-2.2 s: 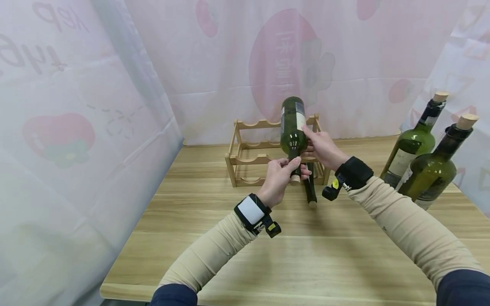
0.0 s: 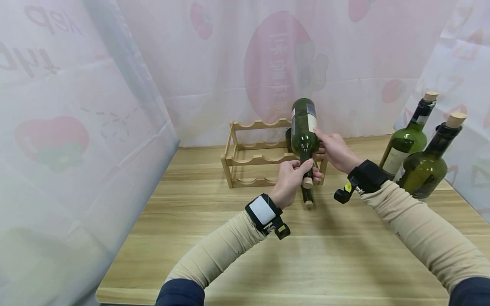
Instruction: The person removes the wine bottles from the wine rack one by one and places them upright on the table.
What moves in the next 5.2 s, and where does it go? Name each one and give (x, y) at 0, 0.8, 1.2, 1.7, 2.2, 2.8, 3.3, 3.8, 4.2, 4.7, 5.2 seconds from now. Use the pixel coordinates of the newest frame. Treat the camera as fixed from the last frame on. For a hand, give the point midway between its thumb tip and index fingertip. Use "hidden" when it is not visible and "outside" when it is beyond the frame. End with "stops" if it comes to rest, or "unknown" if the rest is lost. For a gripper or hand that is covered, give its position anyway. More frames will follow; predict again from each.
green wine bottle with white label: (305, 135) (310, 135) (313, 135) (322, 132) (319, 131) (325, 129) (339, 129) (343, 133) (346, 131) (349, 136) (350, 142)
left hand: (308, 162) (314, 164) (317, 163) (323, 158) (322, 157) (323, 155) (314, 145) (332, 138) (336, 140) (337, 148) (338, 155)
right hand: (304, 135) (311, 136) (314, 136) (325, 130) (318, 147) (316, 147) (321, 141) (330, 134) (333, 127) (336, 119) (341, 113)

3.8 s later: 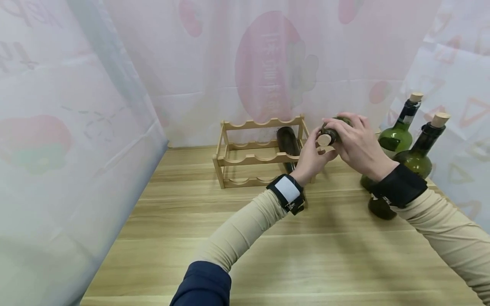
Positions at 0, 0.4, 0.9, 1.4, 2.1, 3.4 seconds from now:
green wine bottle with white label: (335, 133) (337, 130) (340, 136) (341, 142) (341, 145) (351, 145)
left hand: (324, 137) (327, 140) (328, 147) (330, 154) (329, 157) (341, 157)
right hand: (322, 133) (326, 127) (328, 119) (333, 113) (340, 114) (350, 117)

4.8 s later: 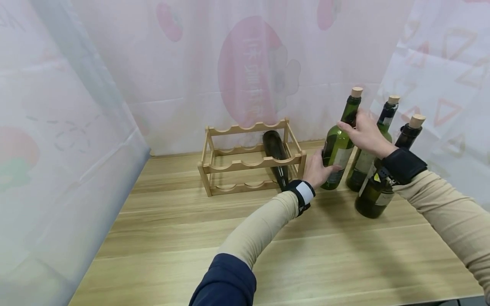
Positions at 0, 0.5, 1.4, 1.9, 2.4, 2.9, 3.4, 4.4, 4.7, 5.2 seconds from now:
left hand: (329, 158) (330, 159) (330, 163) (330, 164) (331, 164) (331, 162) (330, 162) (282, 179) (276, 181) (281, 187)
right hand: (338, 115) (341, 116) (338, 121) (338, 125) (340, 125) (340, 124) (344, 126) (284, 152) (279, 159) (279, 160)

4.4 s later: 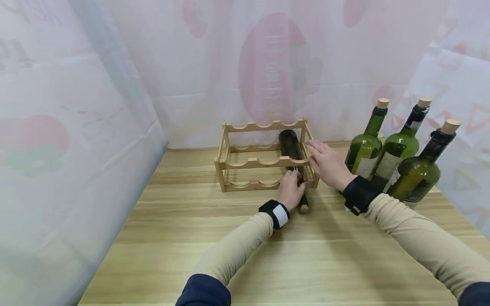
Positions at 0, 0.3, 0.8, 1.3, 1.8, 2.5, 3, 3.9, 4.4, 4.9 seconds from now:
dark brown tapered wine bottle: (293, 159) (293, 159) (293, 159) (294, 160) (293, 160) (295, 165) (294, 168) (296, 176) (294, 181) (291, 184)
left hand: (297, 179) (291, 181) (296, 187) (298, 188) (296, 188) (296, 194) (295, 198) (294, 209) (291, 215) (286, 212)
right hand: (301, 152) (295, 159) (295, 160) (295, 160) (295, 160) (294, 158) (293, 156) (293, 156) (294, 157) (288, 178)

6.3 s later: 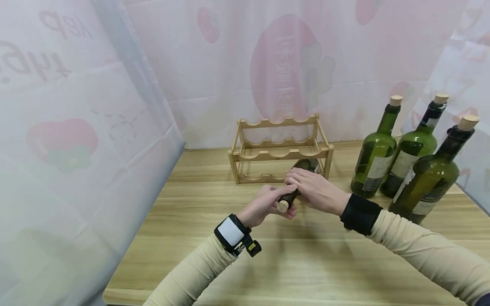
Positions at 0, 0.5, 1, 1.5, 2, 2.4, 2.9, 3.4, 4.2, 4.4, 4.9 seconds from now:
dark brown tapered wine bottle: (299, 179) (302, 182) (303, 181) (305, 170) (307, 163) (311, 157) (320, 158) (332, 157) (352, 155) (356, 154) (366, 155)
left hand: (289, 194) (297, 201) (290, 191) (286, 173) (291, 176) (294, 173) (304, 175) (316, 174) (333, 173) (337, 174) (348, 175)
right hand: (284, 189) (289, 193) (292, 187) (291, 172) (296, 154) (303, 142) (314, 137) (329, 135) (348, 133) (353, 133) (366, 132)

